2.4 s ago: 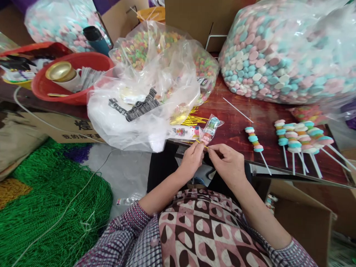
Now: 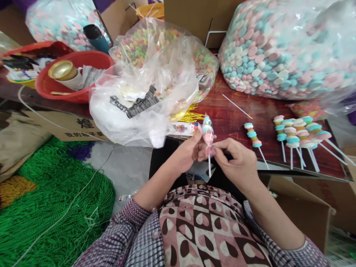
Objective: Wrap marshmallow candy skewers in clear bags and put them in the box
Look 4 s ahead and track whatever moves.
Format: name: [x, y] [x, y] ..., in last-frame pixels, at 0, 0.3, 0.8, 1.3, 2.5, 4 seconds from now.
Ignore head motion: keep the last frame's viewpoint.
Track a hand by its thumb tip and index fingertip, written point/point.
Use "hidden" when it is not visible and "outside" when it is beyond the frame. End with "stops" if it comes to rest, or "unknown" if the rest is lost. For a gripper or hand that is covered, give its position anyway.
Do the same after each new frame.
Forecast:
wrapped marshmallow skewer: [207, 133] [236, 190] hidden hidden hidden hidden
marshmallow skewer: [253, 136] [253, 136] [253, 136] [253, 136] [253, 136] [251, 155]
clear printed candy bag: hidden hidden [196, 130] [196, 126] [217, 151] [214, 145]
left hand: [205, 131]/[219, 145] [230, 171]/[242, 176] [190, 127]/[187, 125] [194, 122]/[192, 126] [217, 143]/[213, 154] [201, 136]/[205, 145]
right hand: [217, 146]/[213, 150] [236, 158]/[235, 164] unknown

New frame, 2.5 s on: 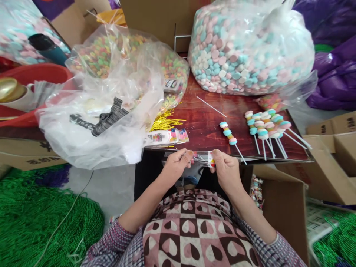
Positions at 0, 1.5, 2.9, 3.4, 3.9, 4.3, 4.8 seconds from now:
marshmallow skewer: [229, 134] [227, 157] [205, 164] [197, 161] [188, 154] [183, 144] [177, 144]
clear printed candy bag: [196, 158] [192, 152] [193, 161] [187, 158] [184, 151] [180, 140] [175, 141]
left hand: [194, 151]/[192, 161] [177, 146]/[184, 154] [171, 161]/[183, 133] [185, 158]/[189, 137] [188, 145]/[193, 143] [195, 158]/[198, 147] [193, 155]/[198, 149]
right hand: [214, 149]/[213, 166] [250, 165]/[248, 164] [225, 169]/[225, 172] [215, 168]/[214, 170] [205, 169]/[203, 169] [203, 166]/[199, 170] [197, 166]/[194, 172]

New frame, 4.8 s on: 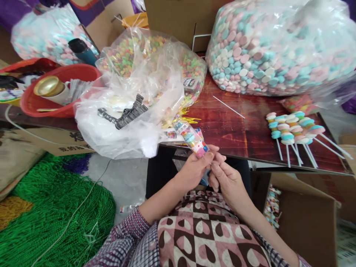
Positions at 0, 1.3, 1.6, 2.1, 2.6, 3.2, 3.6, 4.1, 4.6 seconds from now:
marshmallow skewer: [194, 140] [194, 147] [201, 135] [203, 141] [203, 138] [225, 151] [224, 156] [223, 155] [222, 153]
clear printed candy bag: [191, 137] [193, 144] [200, 133] [202, 138] [202, 137] [225, 151] [224, 156] [223, 155] [222, 153]
left hand: [212, 152]/[215, 147] [198, 135]/[203, 134] [210, 150]/[207, 157] [203, 148]/[206, 150] [217, 154]/[225, 154] [219, 168]/[220, 173] [219, 170]/[222, 168] [217, 166]/[218, 174] [213, 162]/[217, 172]
right hand: [212, 164]/[208, 170] [208, 167]/[203, 170] [214, 163]/[209, 167] [215, 164]/[210, 168] [210, 166]/[209, 180] [233, 141]/[226, 130] [234, 139]/[234, 135] [242, 135]/[230, 137] [236, 137]/[230, 137]

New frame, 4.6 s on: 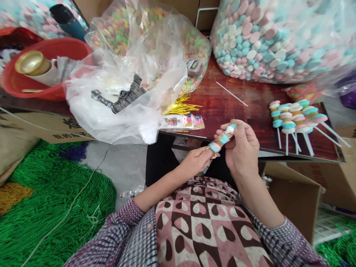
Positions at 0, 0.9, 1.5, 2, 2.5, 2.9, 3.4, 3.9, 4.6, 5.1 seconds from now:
marshmallow skewer: [223, 139] [209, 128] [210, 131] [210, 131] [209, 129] [211, 129] [218, 132] [230, 142] [223, 141] [225, 138]
clear printed candy bag: [223, 139] [209, 126] [210, 131] [210, 130] [209, 128] [211, 128] [219, 132] [230, 142] [223, 141] [226, 136]
left hand: [213, 148]/[216, 158] [212, 141]/[209, 144] [210, 141]/[207, 146] [215, 144]/[211, 148] [213, 142]/[210, 145] [213, 143]/[211, 146] [211, 144]/[209, 144] [214, 150]/[211, 149] [227, 159]/[224, 160] [222, 150]/[215, 159]
right hand: [239, 122]/[232, 123] [209, 145]/[212, 150] [217, 144]/[213, 153] [215, 144]/[214, 146] [212, 147]/[211, 142] [211, 146]/[209, 144] [215, 148]/[212, 149] [235, 137]/[227, 132] [226, 139]/[222, 131] [229, 133]/[226, 124]

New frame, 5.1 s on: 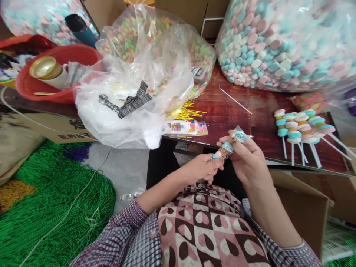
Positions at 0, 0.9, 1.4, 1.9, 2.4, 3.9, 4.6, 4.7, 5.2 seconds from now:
marshmallow skewer: [229, 146] [178, 126] [177, 126] [187, 124] [201, 124] [216, 131] [217, 127] [217, 127] [236, 126]
clear printed candy bag: [231, 145] [177, 124] [176, 124] [187, 123] [202, 123] [217, 129] [217, 126] [217, 126] [234, 130]
gold twist tie: hidden hidden [195, 114] [205, 114] [202, 139] [212, 148] [208, 143] [209, 145] hidden
left hand: [226, 158]/[219, 167] [181, 135]/[184, 146] [179, 135]/[184, 145] [191, 134]/[193, 142] [202, 135]/[203, 144] [211, 143]/[211, 155] [210, 146]/[213, 144] [212, 148]/[215, 142] [229, 149]/[237, 164]
right hand: [233, 142]/[230, 133] [198, 111]/[195, 110] [202, 110]/[200, 114] [211, 119]/[209, 119] [208, 140]/[203, 141] [212, 145]/[210, 150] [212, 145]/[210, 147] [213, 146]/[210, 150] [242, 135]/[234, 139]

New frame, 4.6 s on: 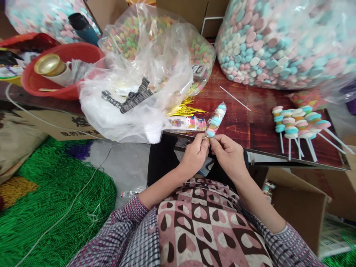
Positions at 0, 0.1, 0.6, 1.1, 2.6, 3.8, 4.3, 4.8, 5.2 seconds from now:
marshmallow skewer: [216, 122] [215, 122] [233, 119] [214, 165] hidden hidden hidden hidden hidden
clear printed candy bag: [216, 121] [215, 121] [231, 122] [214, 167] hidden hidden hidden hidden hidden
clear printed candy bag: hidden hidden hidden hidden [192, 123] [224, 150] [222, 148] [223, 144] [214, 135]
marshmallow skewer: hidden hidden hidden hidden hidden hidden hidden [319, 115] [312, 116]
left hand: [209, 141]/[212, 138] [211, 142]/[214, 136] [226, 138]/[233, 154] [218, 129]/[225, 141] [183, 118]/[182, 120] [225, 142]/[215, 154] [226, 142]/[219, 148] [220, 135]/[215, 146] [211, 128]/[210, 140]
right hand: [210, 139]/[208, 141] [212, 140]/[209, 144] [239, 127]/[231, 131] [228, 139]/[222, 144] [274, 196]/[270, 191] [241, 142]/[239, 154] [244, 140]/[243, 159] [342, 124]/[331, 126] [328, 131]/[319, 135]

